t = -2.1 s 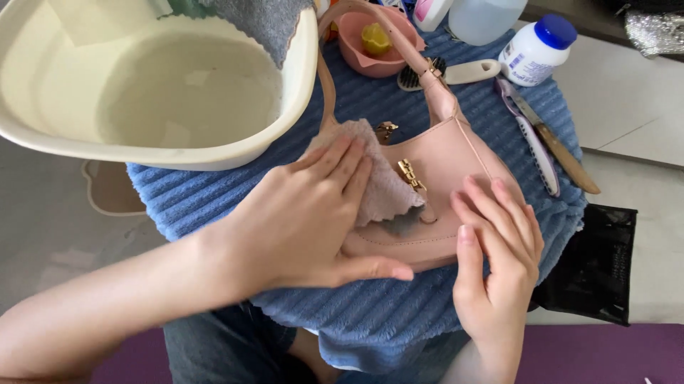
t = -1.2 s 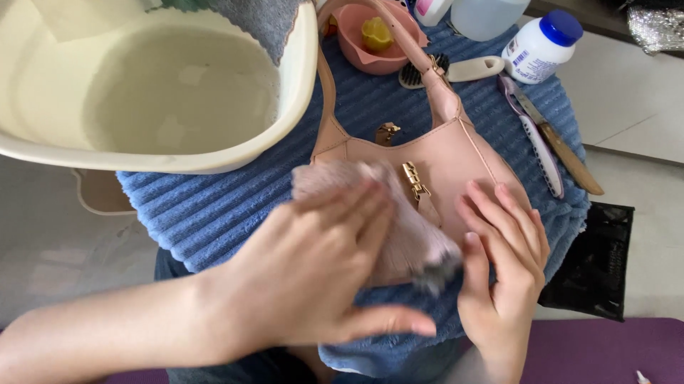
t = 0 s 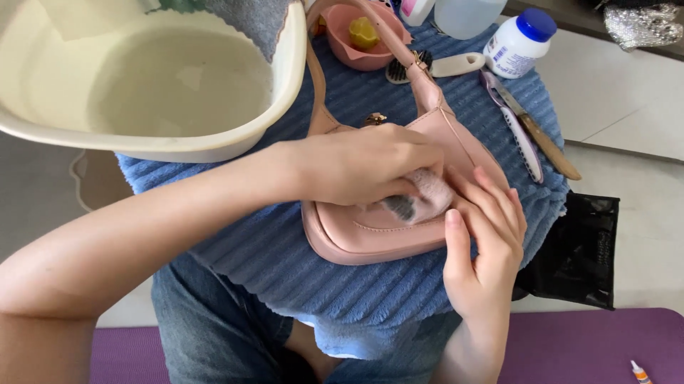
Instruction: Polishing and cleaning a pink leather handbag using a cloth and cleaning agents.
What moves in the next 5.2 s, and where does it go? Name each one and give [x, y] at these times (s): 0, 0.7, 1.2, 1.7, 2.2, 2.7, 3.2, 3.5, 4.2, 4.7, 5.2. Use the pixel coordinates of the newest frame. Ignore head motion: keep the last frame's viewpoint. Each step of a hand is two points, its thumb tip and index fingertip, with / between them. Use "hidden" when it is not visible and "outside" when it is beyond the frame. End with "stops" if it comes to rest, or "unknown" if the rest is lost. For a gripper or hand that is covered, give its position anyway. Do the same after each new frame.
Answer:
pink leather handbag: [404, 192] [405, 189] [406, 190] [402, 179] [401, 188] [404, 191] [397, 181] [398, 180] [400, 185] [391, 181] [394, 172]
pink and grey cloth: [415, 194] [404, 167] [385, 165] [403, 216] [348, 187] [376, 158] [357, 214] [388, 229] [601, 203] [439, 186] [347, 215]
left hand: [420, 199]/[424, 186] [402, 167]/[404, 159] [388, 150]/[391, 147] [415, 259]/[453, 209] [344, 201]/[341, 169] [385, 173]/[405, 137] [390, 253]/[422, 214] [418, 269]/[452, 238] [376, 272]/[351, 204] [364, 261]/[338, 181] [332, 260]/[287, 140]
right hand: [458, 212]/[440, 199] [458, 210]/[443, 182] [457, 209]/[446, 181] [457, 209]/[444, 181] [456, 210]/[444, 183] [459, 211]/[445, 183] [457, 210]/[445, 182] [500, 270]/[491, 209] [628, 157]/[652, 178] [416, 224]/[423, 171] [318, 276]/[313, 193]

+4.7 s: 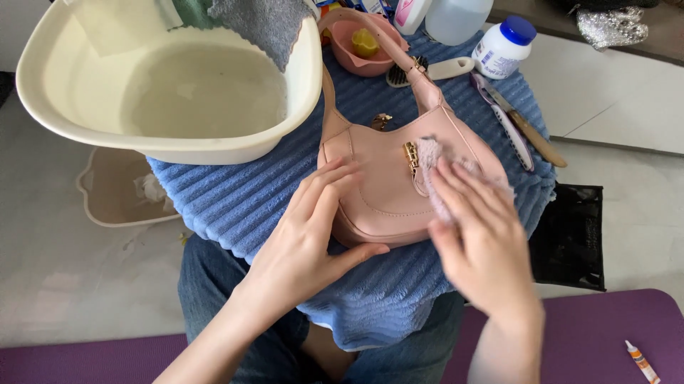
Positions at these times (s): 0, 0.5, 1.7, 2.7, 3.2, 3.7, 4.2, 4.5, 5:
pink leather handbag: [408, 176] [412, 168] [411, 171] [438, 184] [478, 224] [469, 169] [428, 200] [456, 125] [431, 111]
pink and grey cloth: [449, 179] [374, 207] [444, 208] [506, 219] [521, 242] [514, 158] [418, 74] [419, 153] [494, 112]
left hand: [388, 249]/[362, 178] [361, 249]/[316, 145] [366, 195]/[325, 101] [416, 111]/[406, 56] [551, 155]/[483, 166] [587, 24]/[546, 25] outside outside/[537, 65] [479, 80]/[552, 94]
right hand: [431, 214]/[432, 168] [352, 262]/[342, 189] [443, 249]/[424, 240] [487, 235]/[498, 217] [515, 246]/[520, 227] [524, 146]/[524, 155] [405, 129]/[441, 21] [429, 202]/[423, 149] [472, 120]/[575, 4]

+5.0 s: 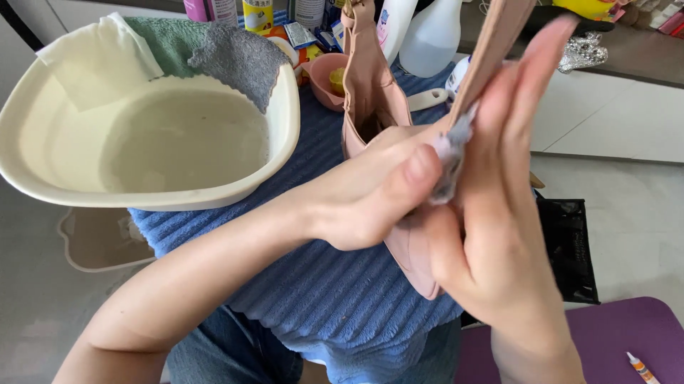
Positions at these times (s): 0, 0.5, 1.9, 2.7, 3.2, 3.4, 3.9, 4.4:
pink leather handbag: [393, 160] [390, 181] [403, 166] [412, 161] [416, 170] [437, 200] [406, 154] [426, 200]
pink and grey cloth: [451, 160] [425, 126] [493, 196] [416, 232] [416, 247] [420, 278] [438, 187] [421, 276]
left hand: [417, 152]/[503, 141] [429, 149]/[495, 120] [499, 89]/[587, 145] [501, 161]/[566, 123] [482, 157]/[555, 124] [485, 148]/[560, 131] [462, 109]/[553, 126] [509, 213]/[551, 165]
right hand: [434, 165]/[507, 68] [438, 168]/[502, 84] [421, 248]/[426, 207] [428, 217]/[458, 131] [401, 273]/[438, 233] [411, 301]/[434, 272] [396, 228]/[416, 170] [395, 292]/[452, 272]

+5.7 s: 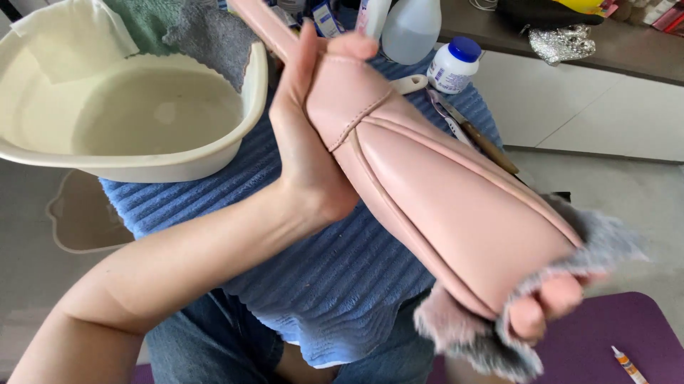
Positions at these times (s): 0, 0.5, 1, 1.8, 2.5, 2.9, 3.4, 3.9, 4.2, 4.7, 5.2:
pink leather handbag: [438, 192] [373, 162] [362, 180] [382, 190] [364, 154] [367, 172] [387, 161] [356, 158] [385, 165] [395, 174] [384, 136]
pink and grey cloth: [529, 299] [427, 227] [405, 249] [446, 239] [367, 206] [370, 199] [419, 205] [363, 182] [449, 195] [340, 165] [455, 176]
left hand: [305, 31]/[367, 55] [312, 60]/[348, 98] [284, 84]/[326, 97] [342, 269]/[334, 153] [391, 157]/[366, 166] [363, 188]/[378, 140] [372, 205]/[378, 122] [354, 188]/[358, 137] [365, 189]/[367, 121] [347, 166]/[351, 136] [336, 138]/[336, 95]
right hand: [503, 356]/[519, 293] [409, 246]/[375, 181] [368, 260]/[447, 206] [443, 220]/[443, 219] [374, 254]/[375, 127] [396, 206]/[379, 132] [418, 218]/[442, 149] [383, 183]/[375, 107] [445, 195]/[466, 135] [348, 158]/[336, 84] [472, 171]/[480, 114]

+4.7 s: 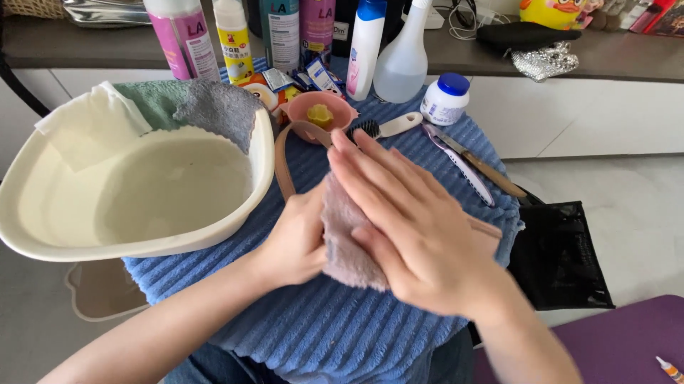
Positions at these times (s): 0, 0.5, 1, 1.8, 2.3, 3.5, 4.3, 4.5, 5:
pink leather handbag: [406, 229] [391, 195] [399, 206] [369, 209] [364, 210] [491, 223] [386, 252] [379, 261] [351, 239]
pink and grey cloth: [353, 235] [465, 222] [345, 228] [395, 230] [429, 212] [576, 315] [407, 317] [483, 260] [310, 346]
left hand: [358, 228]/[358, 195] [345, 207]/[339, 158] [336, 240]/[341, 184] [350, 254]/[334, 184] [323, 272]/[306, 180] [411, 360]/[438, 342] [346, 294]/[346, 261] [336, 293]/[329, 268] [292, 301]/[298, 304]
right hand: [359, 224]/[340, 160] [482, 215]/[481, 161] [352, 232]/[332, 160] [404, 210]/[403, 138] [446, 188]/[422, 134] [529, 380]/[571, 322] [459, 290]/[393, 233] [420, 179]/[398, 142] [314, 368]/[279, 311]

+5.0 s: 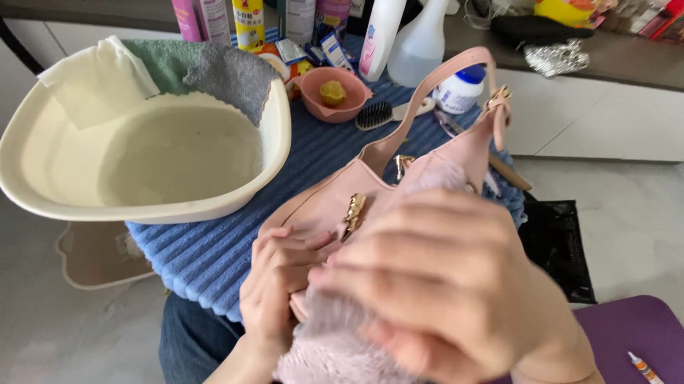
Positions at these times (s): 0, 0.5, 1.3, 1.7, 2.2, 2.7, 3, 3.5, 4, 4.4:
pink leather handbag: [374, 219] [334, 253] [301, 256] [367, 243] [426, 248] [427, 266] [415, 201] [411, 207] [417, 210] [424, 212]
pink and grey cloth: [358, 315] [369, 281] [337, 256] [418, 276] [485, 292] [474, 261] [469, 246] [531, 152] [418, 189] [402, 262]
left hand: [315, 276]/[317, 281] [296, 281]/[287, 256] [274, 277]/[254, 269] [334, 279]/[340, 271] [392, 271]/[385, 182] [393, 153]/[398, 166] [374, 125]/[369, 113] [378, 151]/[364, 116] [374, 158]/[361, 116] [380, 165]/[367, 119]
right hand: [374, 334]/[317, 281] [420, 276]/[359, 192] [387, 196]/[343, 130] [412, 347]/[375, 270] [507, 344]/[482, 304] unknown

